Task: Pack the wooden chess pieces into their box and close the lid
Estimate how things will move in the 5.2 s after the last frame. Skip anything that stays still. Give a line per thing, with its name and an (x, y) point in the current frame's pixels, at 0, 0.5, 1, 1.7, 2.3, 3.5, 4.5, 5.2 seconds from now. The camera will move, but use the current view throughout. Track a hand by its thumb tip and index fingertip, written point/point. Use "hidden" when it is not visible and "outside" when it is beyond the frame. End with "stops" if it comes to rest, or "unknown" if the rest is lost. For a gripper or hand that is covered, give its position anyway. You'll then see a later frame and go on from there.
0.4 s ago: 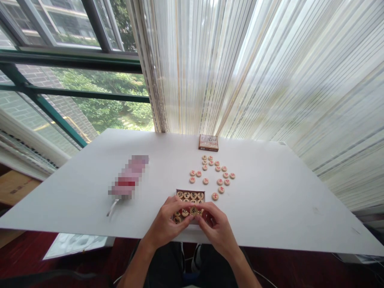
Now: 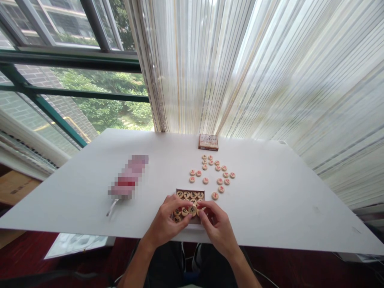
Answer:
round wooden chess piece with black character: (194, 210) (196, 210) (199, 205) (200, 205) (186, 205) (182, 197) (186, 200) (199, 200)
left hand: (189, 215)/(192, 206) (192, 216)/(195, 207) (189, 214)/(192, 207) (189, 213)/(192, 208) (185, 209)/(187, 203) (181, 201)/(182, 194) (182, 204)/(186, 196) (176, 211)/(178, 207)
right hand: (201, 212)/(198, 205) (199, 214)/(198, 207) (206, 209)/(203, 204) (203, 210)/(202, 200) (198, 218)/(194, 207) (202, 212)/(198, 208) (193, 205)/(188, 200) (200, 205)/(196, 195)

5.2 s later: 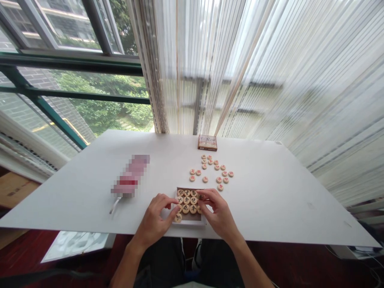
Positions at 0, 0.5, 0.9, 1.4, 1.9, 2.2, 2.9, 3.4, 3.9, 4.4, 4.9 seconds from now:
round wooden chess piece with black character: (199, 197) (199, 204) (193, 207) (186, 216) stops
round wooden chess piece with black character: (204, 162) (204, 162) (204, 162) (204, 162) (204, 162) (204, 162) (204, 162) (204, 162) (204, 160) (198, 161) (184, 162)
left hand: (178, 207)/(179, 203) (178, 212)/(178, 209) (177, 212)/(180, 209) (177, 213)/(179, 209) (177, 214)/(176, 214) (172, 213)/(175, 214) (175, 210)/(175, 211) (179, 175)/(180, 174) (201, 157)/(209, 158) (194, 162)/(201, 162) (187, 164)/(189, 162)
right hand: (200, 200)/(196, 192) (201, 205)/(198, 199) (196, 207)/(190, 204) (187, 214)/(185, 216) (188, 215)/(188, 219) (188, 215)/(186, 218) (188, 220)/(184, 225) (217, 208)/(212, 209) (223, 204)/(219, 208) (222, 205)/(217, 209) (221, 205)/(216, 207)

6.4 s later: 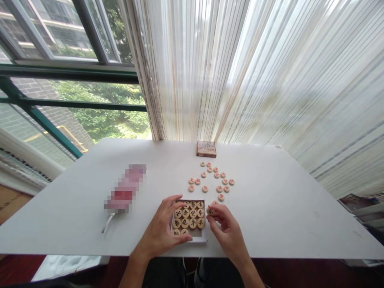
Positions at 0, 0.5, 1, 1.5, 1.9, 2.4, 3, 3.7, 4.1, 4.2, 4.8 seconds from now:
round wooden chess piece with black character: (210, 211) (208, 212) (207, 213) (207, 213) (196, 211) (185, 207) (190, 207) (193, 214) (202, 216) (202, 213) (207, 209)
left hand: (188, 235)/(186, 205) (187, 223)/(186, 205) (172, 210)/(177, 204) (175, 209)/(177, 207) (191, 211)/(192, 204) (185, 207)/(186, 203) (191, 211)/(192, 200) (193, 219)/(194, 207) (200, 220)/(203, 207) (201, 219)/(205, 206) (180, 221)/(184, 202)
right hand: (210, 217)/(208, 208) (208, 217)/(207, 207) (207, 217)/(207, 208) (207, 216)/(206, 209) (200, 217)/(197, 208) (209, 213)/(204, 209) (210, 213)/(206, 212) (209, 214)/(206, 213) (210, 210)/(207, 214) (206, 210)/(205, 212) (208, 213)/(204, 207)

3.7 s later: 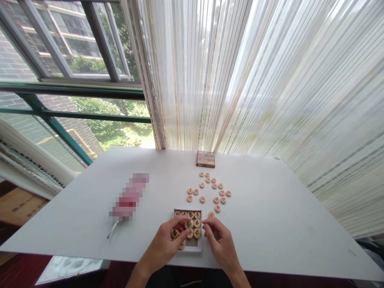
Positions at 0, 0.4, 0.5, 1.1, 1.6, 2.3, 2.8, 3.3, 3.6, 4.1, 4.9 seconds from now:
round wooden chess piece with black character: (190, 225) (198, 227) (198, 224) (203, 220) (204, 229) (193, 231) (189, 235) (189, 241) stops
left hand: (190, 229)/(191, 218) (196, 231)/(200, 219) (197, 230)/(201, 218) (178, 231)/(182, 213) (179, 241)/(184, 218) (178, 234)/(182, 214) (179, 234)/(183, 216) (178, 234)/(183, 216) (178, 234)/(183, 216) (179, 237)/(183, 213) (199, 174)/(201, 168)
right hand: (205, 225)/(202, 224) (206, 222)/(204, 225) (202, 221)/(201, 223) (204, 224)/(201, 219) (201, 232)/(201, 225) (194, 236)/(190, 235) (189, 236)/(186, 234) (189, 239)/(186, 241) (192, 240)/(187, 242) (193, 242)/(190, 246) (214, 235)/(210, 232)

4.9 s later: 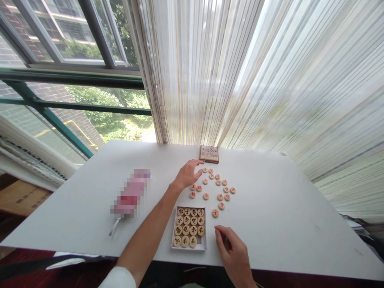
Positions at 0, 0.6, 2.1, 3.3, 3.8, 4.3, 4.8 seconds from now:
round wooden chess piece with black character: (205, 170) (201, 167) (212, 226) (196, 224) (194, 222) (196, 226) (201, 233)
left hand: (203, 170)/(204, 165) (205, 171)/(206, 166) (183, 248)/(186, 212) (196, 228)/(196, 222) (195, 229)/(196, 215) (196, 233)/(199, 218) (201, 241)/(205, 226)
right hand: (218, 234)/(214, 230) (219, 234)/(215, 231) (211, 230)/(209, 222) (212, 232)/(208, 229) (214, 231)/(209, 229) (214, 232)/(209, 229) (209, 236)/(205, 232)

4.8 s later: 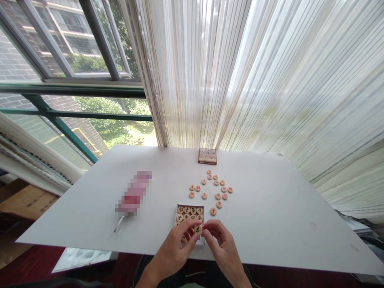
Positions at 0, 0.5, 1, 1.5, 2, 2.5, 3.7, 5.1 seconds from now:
round wooden chess piece with black character: (199, 229) (199, 232) (199, 234) (200, 232) (197, 232) (200, 238) stops
left hand: (199, 235)/(202, 222) (199, 239)/(201, 228) (199, 240)/(201, 233) (200, 239)/(202, 231) (197, 233)/(198, 232) (202, 239)/(202, 236) (200, 235)/(203, 227) (183, 246)/(182, 206)
right hand: (205, 231)/(203, 228) (203, 230)/(204, 232) (204, 231)/(203, 234) (203, 231)/(202, 233) (212, 228)/(209, 231) (212, 228)/(210, 231) (212, 228)/(209, 230) (204, 236)/(200, 225)

